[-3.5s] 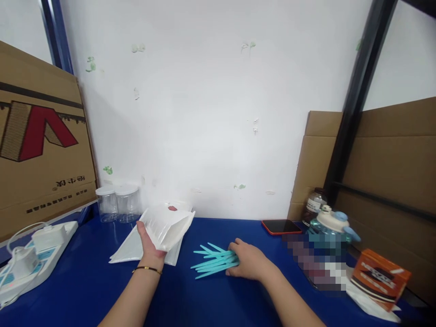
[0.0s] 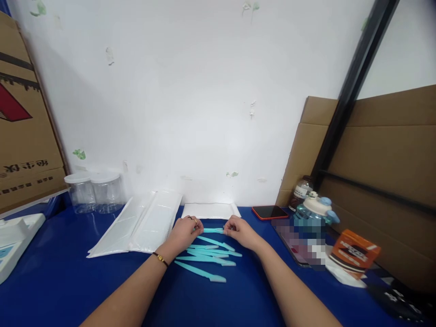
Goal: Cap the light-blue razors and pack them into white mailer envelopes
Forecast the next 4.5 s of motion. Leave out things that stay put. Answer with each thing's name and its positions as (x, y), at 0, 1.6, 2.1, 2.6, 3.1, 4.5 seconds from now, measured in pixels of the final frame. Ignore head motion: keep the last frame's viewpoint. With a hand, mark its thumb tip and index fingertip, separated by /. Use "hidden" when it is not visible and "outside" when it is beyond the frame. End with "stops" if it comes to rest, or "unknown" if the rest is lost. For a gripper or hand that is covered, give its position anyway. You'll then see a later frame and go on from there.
light-blue razor: hidden (222, 240) (209, 229) (206, 229) hidden hidden
right hand: (227, 230)/(227, 232) (230, 243)/(231, 242) (226, 233)/(226, 233) (225, 232)/(226, 231) (222, 239)/(223, 240) (229, 243)/(231, 242)

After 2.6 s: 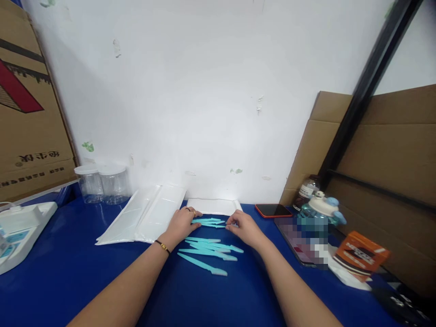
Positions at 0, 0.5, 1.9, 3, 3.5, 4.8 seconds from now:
light-blue razor: hidden hidden hidden (212, 245) (211, 230) hidden
light-blue razor: hidden hidden hidden hidden (199, 252) (208, 225)
left hand: (200, 223)/(202, 218) (200, 231)/(200, 232) (201, 230)/(202, 235) (205, 243)/(204, 238) (199, 228)/(199, 231) (200, 225)/(201, 223)
right hand: (227, 227)/(228, 227) (224, 234)/(226, 235) (231, 238)/(233, 238) (228, 249)/(226, 247) (241, 233)/(239, 235) (234, 231)/(235, 233)

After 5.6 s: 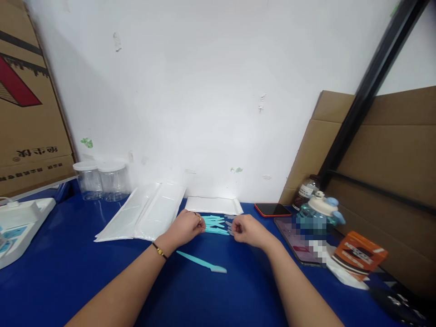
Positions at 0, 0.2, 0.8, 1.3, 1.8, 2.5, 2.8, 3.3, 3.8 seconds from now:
light-blue razor: (202, 263) (202, 263) (210, 248) (207, 238) (208, 254) stops
clear razor cap: hidden hidden (221, 250) (235, 222) hidden hidden hidden hidden hidden
left hand: (203, 228)/(203, 232) (197, 225)/(197, 228) (203, 253)/(203, 251) (200, 240)/(202, 231) (215, 228)/(212, 213) (214, 232)/(215, 215) (216, 231)/(219, 215) (216, 240)/(220, 224) (207, 228)/(211, 222)
right hand: (239, 234)/(235, 235) (241, 226)/(239, 227) (224, 254)/(219, 253) (242, 227)/(237, 225) (238, 216)/(236, 211) (229, 221)/(224, 213) (228, 224)/(223, 214) (239, 243)/(232, 228) (235, 218)/(230, 219)

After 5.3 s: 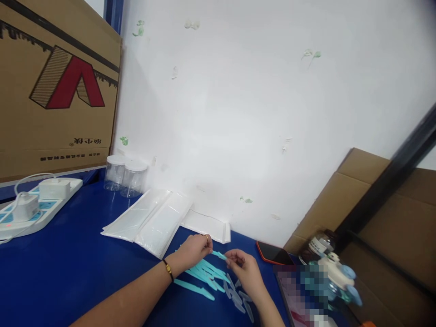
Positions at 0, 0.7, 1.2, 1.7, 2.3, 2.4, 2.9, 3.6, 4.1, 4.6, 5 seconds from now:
light-blue razor: hidden hidden hidden hidden hidden hidden (210, 262) (218, 248) (219, 250) (218, 254) hidden
clear razor cap: hidden hidden (244, 264) (237, 260) (228, 260) hidden hidden hidden hidden hidden hidden
clear razor cap: hidden hidden hidden hidden hidden hidden (250, 288) (240, 255) (237, 252) (225, 256) hidden
left hand: (209, 250)/(210, 252) (211, 253)/(211, 245) (213, 247)/(211, 252) (212, 244)/(209, 251) (213, 248)/(211, 253) (210, 247)/(208, 252) (206, 262)/(206, 260) (216, 252)/(212, 253) (214, 253)/(213, 259) (216, 257)/(212, 260) (203, 264)/(204, 260)
right hand: (228, 259)/(226, 258) (228, 280)/(228, 279) (244, 265)/(242, 263) (241, 263)/(240, 265) (234, 259)/(231, 259) (243, 259)/(243, 262) (248, 279)/(248, 280) (244, 257)/(241, 256) (242, 252)/(236, 252) (233, 257)/(225, 256) (235, 268)/(233, 270)

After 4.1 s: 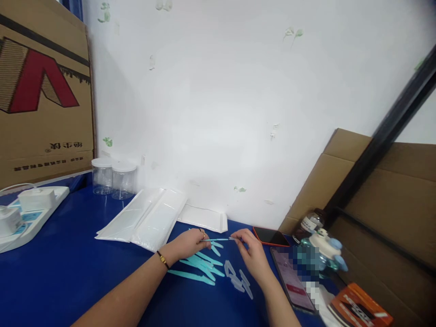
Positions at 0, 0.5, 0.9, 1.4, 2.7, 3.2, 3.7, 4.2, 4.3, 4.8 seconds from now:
light-blue razor: hidden hidden hidden (210, 261) (216, 239) (215, 239) (216, 239) (216, 243) (214, 246) hidden
clear razor cap: (232, 239) (222, 245) hidden hidden hidden hidden hidden hidden hidden hidden
clear razor cap: hidden hidden (229, 256) (231, 252) (229, 242) (232, 239) (231, 240) (224, 245) (221, 248) hidden
left hand: (211, 243)/(211, 249) (214, 246)/(210, 250) (201, 255)/(202, 251) (201, 260)/(199, 257) (210, 238)/(209, 242) (210, 238)/(207, 242) (210, 239)/(207, 243) (212, 242)/(209, 247) (209, 243)/(208, 246) (196, 270)/(196, 262)
right hand: (237, 238)/(232, 239) (230, 245)/(222, 245) (232, 254)/(231, 256) (235, 254)/(235, 257) (232, 239)/(230, 241) (235, 240)/(235, 238) (233, 242)/(232, 240) (226, 247)/(226, 240) (227, 253)/(229, 250) (227, 271)/(228, 270)

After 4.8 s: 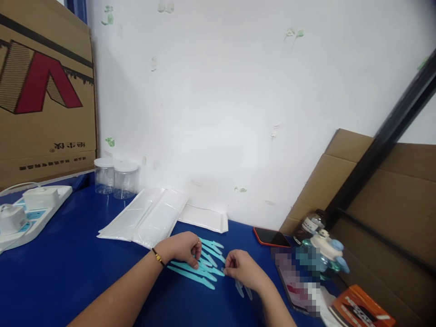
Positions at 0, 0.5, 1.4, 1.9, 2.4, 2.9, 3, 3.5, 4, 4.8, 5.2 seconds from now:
light-blue razor: (206, 267) (211, 250) (213, 247) (214, 247) hidden hidden hidden hidden hidden hidden hidden
light-blue razor: hidden hidden hidden hidden (204, 260) (208, 255) (208, 255) (210, 256) (210, 257) (212, 256) hidden
clear razor cap: (224, 271) (224, 251) (223, 242) (221, 249) hidden hidden hidden hidden hidden hidden hidden
clear razor cap: hidden hidden hidden hidden (238, 275) (226, 262) (225, 261) (223, 263) (221, 261) (217, 257) hidden
left hand: (197, 270)/(196, 261) (206, 248)/(203, 248) (209, 247)/(207, 246) (210, 246)/(208, 245) (197, 260)/(200, 253) (196, 251)/(198, 255) (196, 251)/(198, 256) (196, 257)/(202, 260) (199, 258)/(203, 259) (205, 257)/(206, 255) (202, 272)/(203, 265)
right hand: (227, 271)/(228, 270) (227, 251)/(225, 249) (228, 237)/(227, 247) (223, 242)/(222, 250) (244, 278)/(241, 273) (233, 265)/(231, 264) (232, 265)/(231, 264) (230, 265)/(229, 264) (229, 262)/(225, 266) (223, 257)/(218, 261) (241, 286)/(240, 284)

